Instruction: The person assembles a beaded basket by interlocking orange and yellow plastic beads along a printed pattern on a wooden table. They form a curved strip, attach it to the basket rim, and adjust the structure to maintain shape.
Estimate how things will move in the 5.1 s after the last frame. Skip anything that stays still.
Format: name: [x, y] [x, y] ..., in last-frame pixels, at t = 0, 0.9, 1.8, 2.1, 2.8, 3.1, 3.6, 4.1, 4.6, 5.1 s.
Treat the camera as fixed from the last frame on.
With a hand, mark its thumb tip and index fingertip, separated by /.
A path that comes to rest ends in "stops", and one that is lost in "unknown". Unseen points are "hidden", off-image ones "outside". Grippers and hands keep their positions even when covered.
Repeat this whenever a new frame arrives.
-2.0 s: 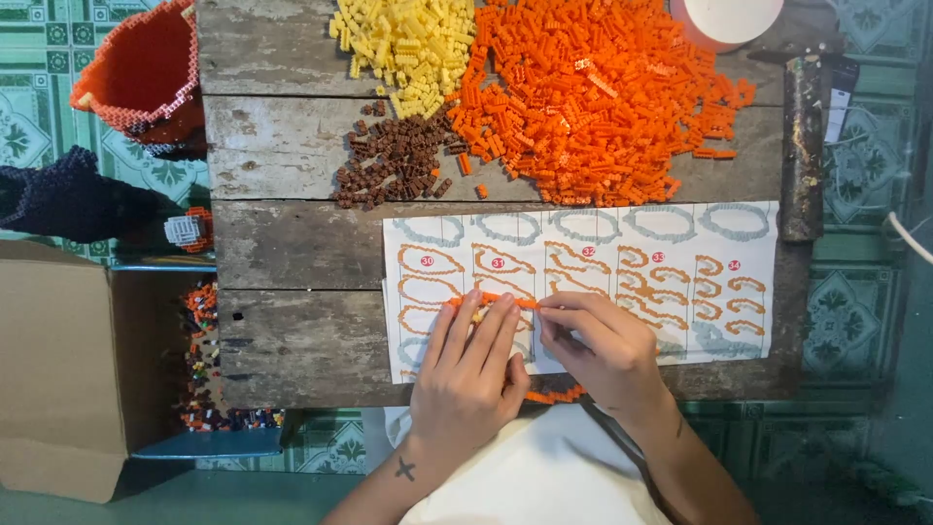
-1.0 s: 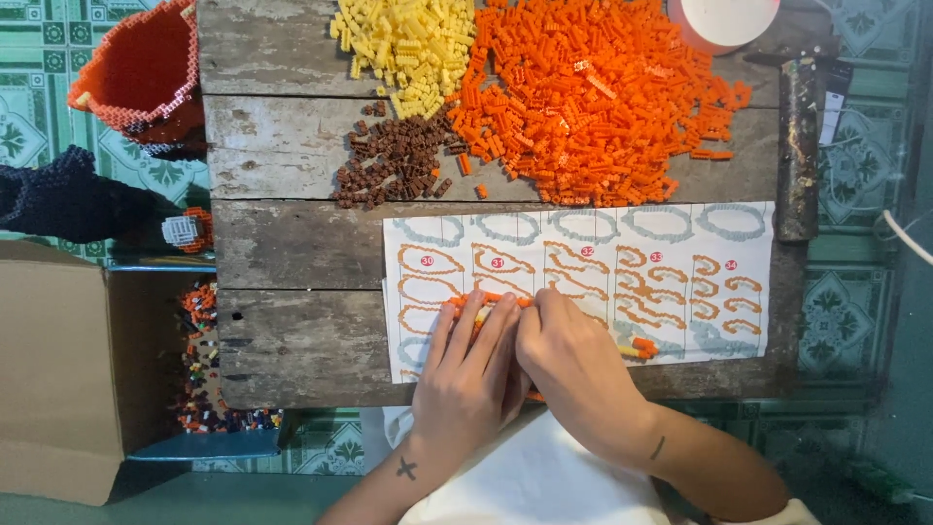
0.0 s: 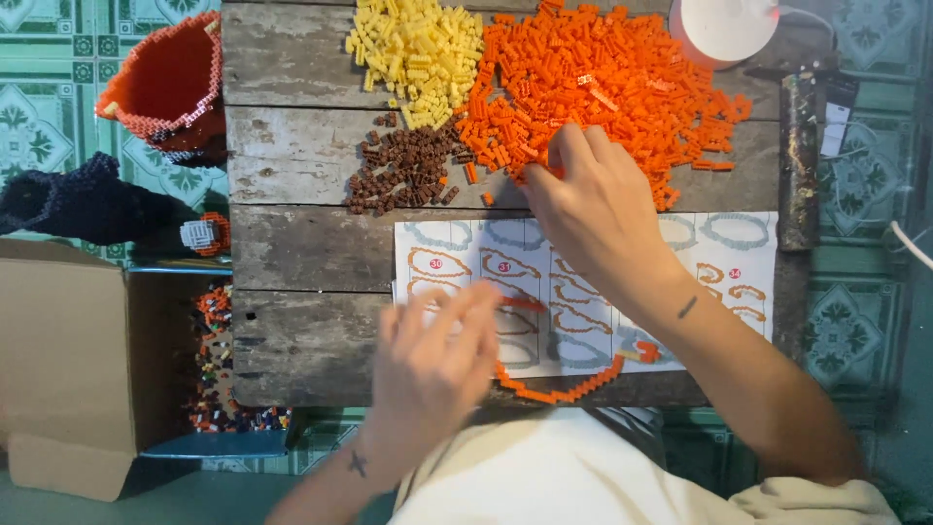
left hand: [480, 317]/[493, 292] [467, 162]/[481, 143] [523, 264]/[522, 258] [524, 265]/[525, 257] [513, 202]/[518, 195] [517, 198]/[523, 191] [535, 219]/[554, 213] [524, 270]/[525, 264] stops
right hand: [531, 176]/[547, 179] [544, 184]/[545, 170] [545, 272]/[542, 268] [546, 271]/[542, 266] [542, 271]/[540, 266] [563, 240]/[554, 234] [591, 234]/[584, 234] [582, 262]/[577, 253] [552, 274]/[553, 274] [551, 274]/[553, 272]

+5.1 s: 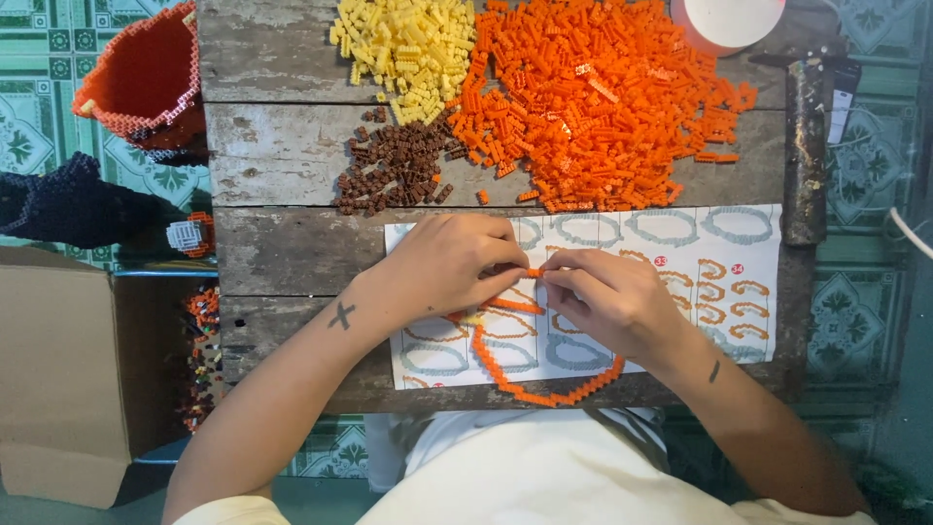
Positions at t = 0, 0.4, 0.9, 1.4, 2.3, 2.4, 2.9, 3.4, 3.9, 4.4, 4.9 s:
short orange brick strip: [532, 273] [532, 273] [531, 273] [528, 270] [567, 290] [567, 289] [561, 299] [543, 310] [540, 307] [538, 309] hidden
left hand: [519, 274]/[519, 267] [518, 273]/[521, 268] [517, 275]/[519, 268] [515, 273]/[519, 266] [512, 347]/[520, 301] [533, 369]/[532, 313] [547, 386]/[534, 313] [529, 371]/[522, 314] stops
right hand: [546, 276]/[547, 273] [547, 277]/[550, 276] [546, 278]/[546, 273] [550, 281]/[547, 275] [595, 309]/[589, 293] [596, 308]/[591, 294] [588, 323]/[564, 290] [567, 333]/[551, 310] [561, 324]/[551, 308] [562, 330]/[545, 309] [555, 336]/[536, 309]

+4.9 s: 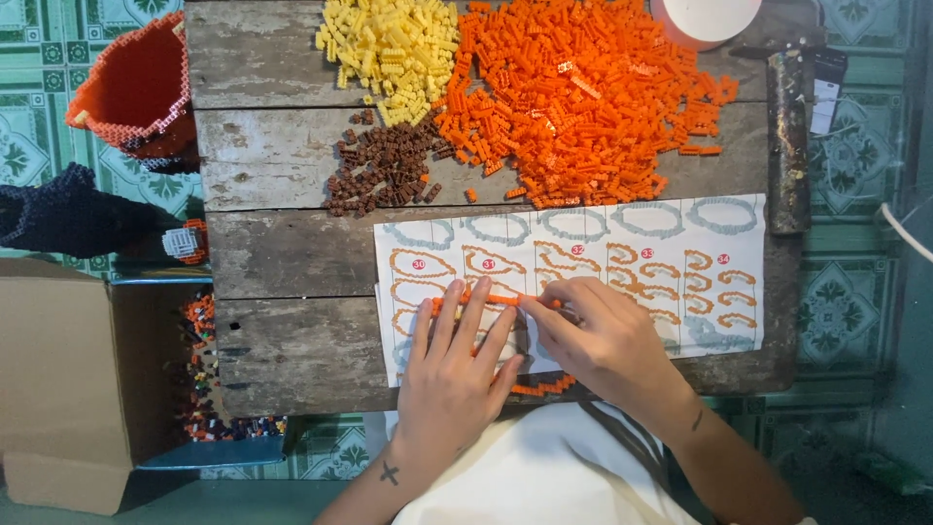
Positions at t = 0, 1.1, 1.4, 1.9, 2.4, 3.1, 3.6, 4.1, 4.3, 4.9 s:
curved orange brick loop: [539, 389] [518, 386] [489, 371] [488, 368] [490, 369] [486, 369] stops
left hand: [517, 359]/[512, 305] [500, 397]/[487, 369] [480, 380]/[464, 326] [469, 304]/[472, 266] [487, 276]/[473, 269] [484, 283]/[484, 279] [485, 282]/[486, 280] [484, 282]/[488, 277] [483, 283]/[489, 275] [467, 163]/[464, 160]
right hand: [544, 326]/[523, 300] [598, 348]/[578, 322] [528, 205]/[520, 189] [533, 230]/[524, 210] [586, 305]/[571, 282] [514, 291]/[509, 285] [516, 288]/[511, 285] [510, 292]/[506, 280] [513, 293]/[504, 279] [526, 304]/[509, 286]

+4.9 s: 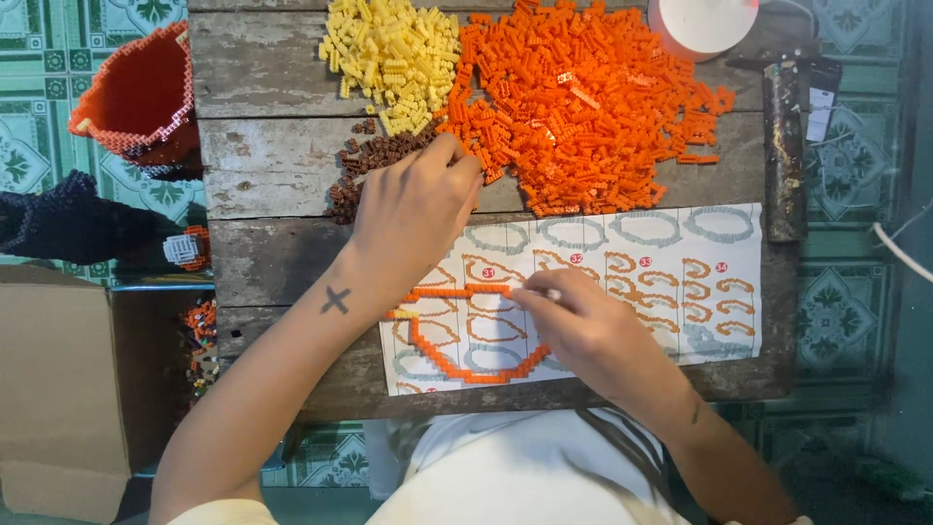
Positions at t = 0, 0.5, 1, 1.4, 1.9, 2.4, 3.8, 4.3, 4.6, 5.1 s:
curved orange brick loop: [485, 379] [490, 378] [492, 382] [477, 377] [468, 384] [479, 400] stops
left hand: [469, 176]/[466, 173] [558, 283]/[555, 283] [496, 293]/[495, 280] [475, 287]/[479, 280] [470, 301]/[477, 292] [481, 318]/[486, 303] [482, 315]/[474, 307] [488, 317]/[483, 301] [483, 315]/[478, 309] [484, 319]/[489, 302]
right hand: [529, 314]/[512, 296] [566, 293]/[557, 281] [566, 291]/[559, 285] [561, 310]/[554, 304] [561, 323]/[556, 311] [542, 331]/[540, 323] [516, 345]/[511, 340] [543, 219]/[526, 203] [548, 215]/[537, 201] [546, 312]/[536, 303]

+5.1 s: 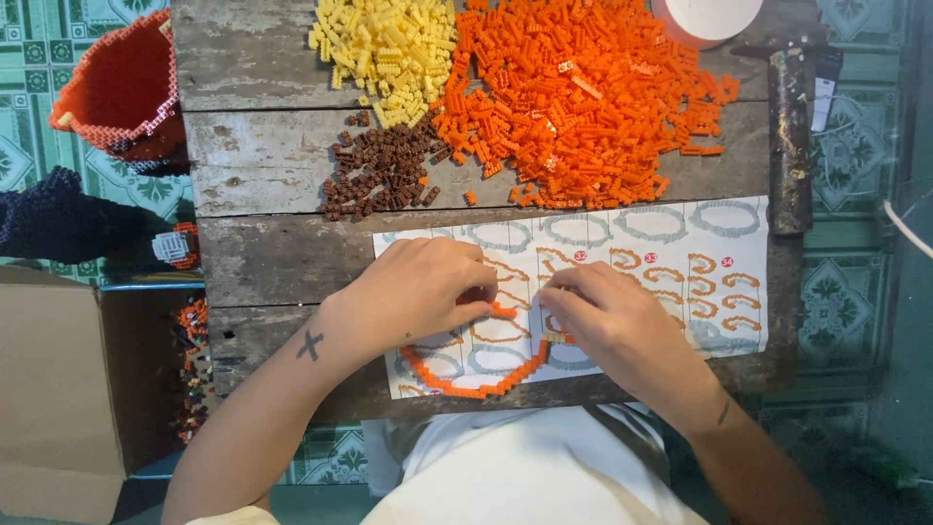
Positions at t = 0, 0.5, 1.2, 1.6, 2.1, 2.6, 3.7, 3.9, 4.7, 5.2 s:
right hand: [550, 303]/[539, 294] [526, 326]/[522, 320] [532, 337]/[521, 318] [554, 187]/[556, 173] [571, 233]/[568, 210] [567, 310]/[560, 302] [543, 337]/[539, 322] [564, 338]/[550, 315] [577, 353]/[571, 325] [595, 275]/[594, 256]

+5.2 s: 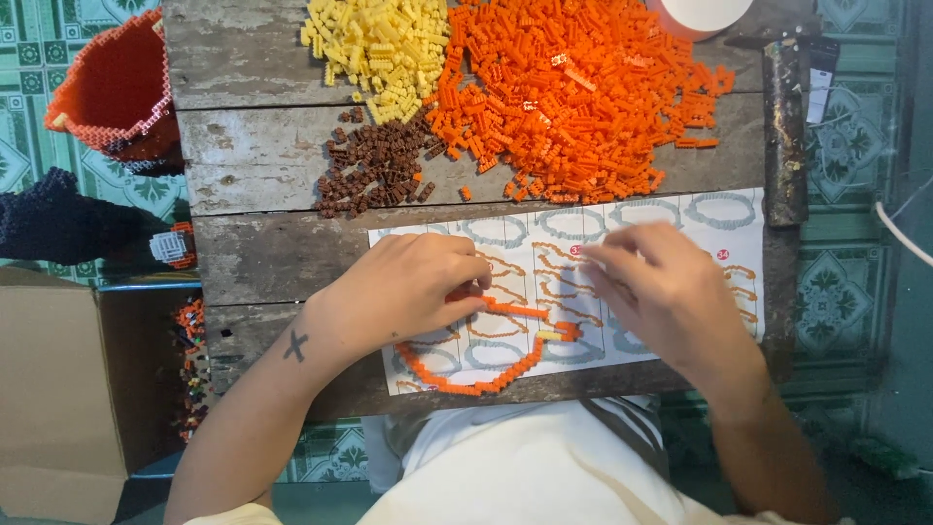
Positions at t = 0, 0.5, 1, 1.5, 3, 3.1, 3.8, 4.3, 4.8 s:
left hand: [474, 304]/[473, 287] [468, 300]/[461, 292] [472, 292]/[467, 282] [433, 234]/[434, 217] [518, 315]/[513, 313] [518, 316]/[513, 313] [513, 316]/[518, 312] [518, 315]/[517, 307] [499, 319]/[496, 315]
right hand: [589, 271]/[588, 252] [528, 201]/[519, 182] [495, 174]/[487, 160] [521, 215]/[514, 200] [556, 338]/[550, 324] [558, 339]/[552, 325] [551, 339]/[546, 323] [558, 366]/[561, 331] [560, 354]/[558, 330]

